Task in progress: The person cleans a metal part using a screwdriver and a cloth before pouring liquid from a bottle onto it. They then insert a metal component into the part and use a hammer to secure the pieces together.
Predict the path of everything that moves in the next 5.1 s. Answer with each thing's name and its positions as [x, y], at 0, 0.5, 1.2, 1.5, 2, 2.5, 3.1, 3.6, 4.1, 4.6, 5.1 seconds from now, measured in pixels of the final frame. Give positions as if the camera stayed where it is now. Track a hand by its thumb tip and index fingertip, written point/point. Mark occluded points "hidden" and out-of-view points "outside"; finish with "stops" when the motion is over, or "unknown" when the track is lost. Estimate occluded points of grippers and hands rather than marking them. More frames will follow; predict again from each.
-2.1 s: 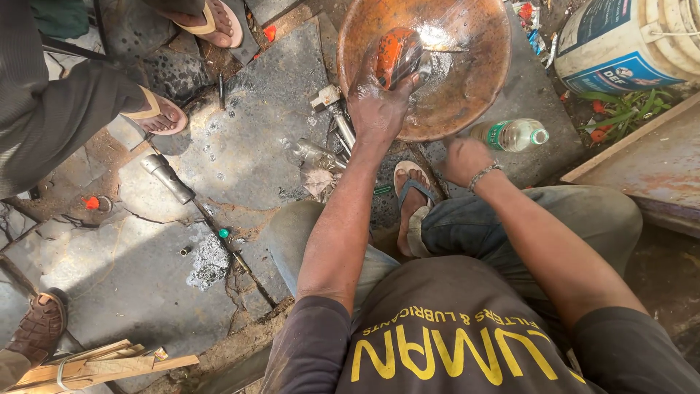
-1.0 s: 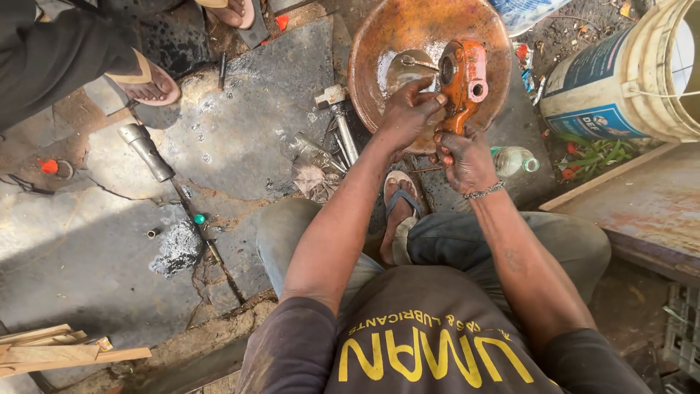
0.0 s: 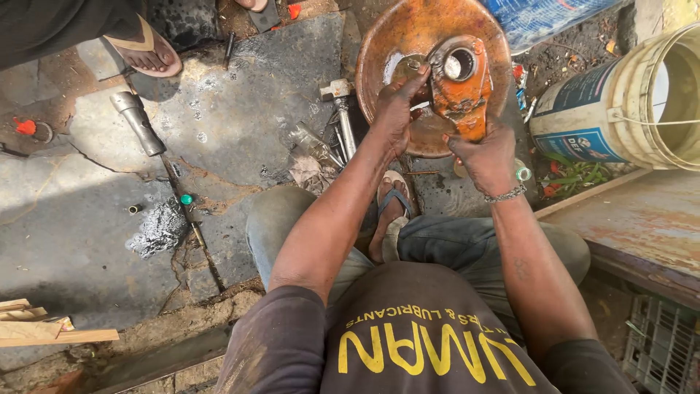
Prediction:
left hand: [426, 74]/[426, 79] [433, 81]/[435, 77] [439, 93]/[450, 75] [443, 96]/[448, 67] [442, 90]/[445, 68] [449, 94]/[447, 69] [455, 107]/[450, 62] [453, 114]/[452, 63] [450, 115]/[455, 65] [449, 109]/[453, 68] [442, 105]/[448, 75]
right hand: [445, 139]/[451, 130] [458, 146]/[461, 136] [456, 157]/[453, 143] [453, 159]/[451, 145] [452, 156]/[449, 141] [452, 157]/[446, 144] [452, 157]/[445, 141] [457, 157]/[452, 137] stops

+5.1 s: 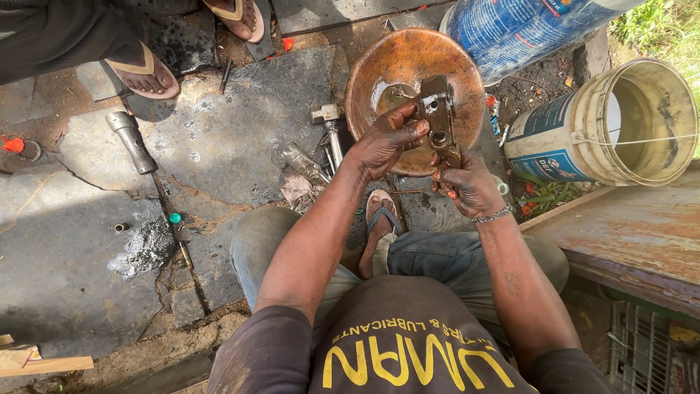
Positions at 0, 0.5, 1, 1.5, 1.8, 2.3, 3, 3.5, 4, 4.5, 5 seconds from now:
orange metal jack part: [437, 118] [437, 114] [412, 124] [259, 196] [242, 215] [238, 214] [216, 213] [207, 220] [199, 226] [219, 225] [251, 197]
dirty grey cloth rag: [299, 187] [299, 187] [299, 187] [299, 187] [299, 187] [290, 186] [209, 202] [193, 184] [248, 192] [231, 219] [143, 213]
left hand: [425, 128]/[430, 102] [426, 119]/[428, 104] [403, 126]/[395, 115] [285, 213]/[259, 190] [272, 213]/[255, 205] [253, 217]/[246, 210] [238, 214]/[248, 209] [194, 237]/[210, 214] [196, 237]/[210, 214] [221, 230]/[226, 213] [215, 226]/[150, 217]
right hand: [439, 176]/[436, 160] [436, 170]/[433, 158] [417, 175]/[409, 171] [295, 228]/[293, 224] [281, 237]/[284, 239] [304, 190]/[300, 180] [228, 195]/[221, 185] [217, 203]/[204, 199] [246, 202]/[240, 182] [217, 212]/[212, 206] [219, 155]/[208, 179]

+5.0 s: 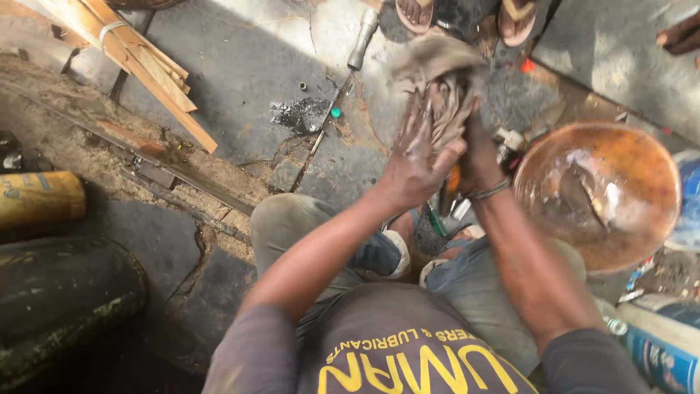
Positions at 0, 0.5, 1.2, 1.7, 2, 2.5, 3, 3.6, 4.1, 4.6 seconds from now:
orange metal jack part: [457, 148] [464, 151] [472, 141] [473, 143] [474, 142] [468, 144] [468, 141] [450, 149] [446, 152] [449, 145]
dirty grey cloth rag: [440, 85] [492, 78] [431, 128] [430, 174] [419, 195] [418, 154] [434, 169] [417, 171] [412, 176] [409, 197]
left hand: [443, 141]/[419, 91] [464, 94]/[481, 104] [431, 157]/[432, 147] [427, 168]/[426, 134] [430, 170]/[433, 159] [433, 159]/[428, 151] [434, 158]/[432, 149] [419, 157]/[413, 158] [412, 163]/[410, 154] [417, 168]/[416, 157]
right hand: [483, 100]/[445, 106] [495, 105]/[449, 109] [513, 109]/[475, 95] [510, 109]/[477, 100] [516, 106]/[478, 97] [494, 118]/[473, 103] [491, 117]/[482, 103] [456, 132]/[461, 116] [449, 131]/[456, 123] [466, 123]/[453, 117]

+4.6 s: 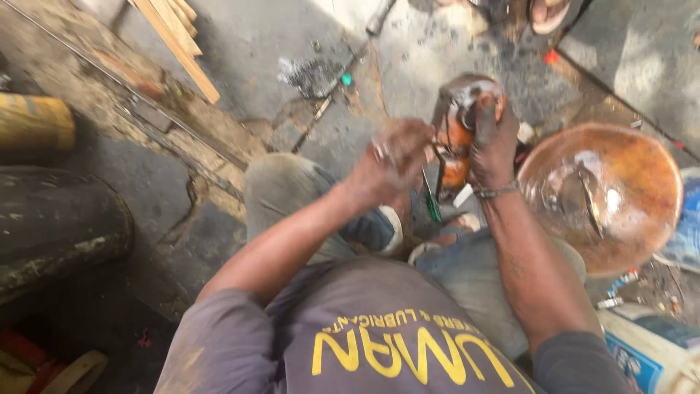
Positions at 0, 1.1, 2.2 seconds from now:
orange metal jack part: [463, 126] [465, 142] [473, 124]
left hand: [425, 146]/[426, 134] [428, 147]/[424, 147] [435, 139]/[440, 145]
right hand: [483, 103]/[471, 97] [479, 122]/[481, 110] [498, 103]/[512, 92]

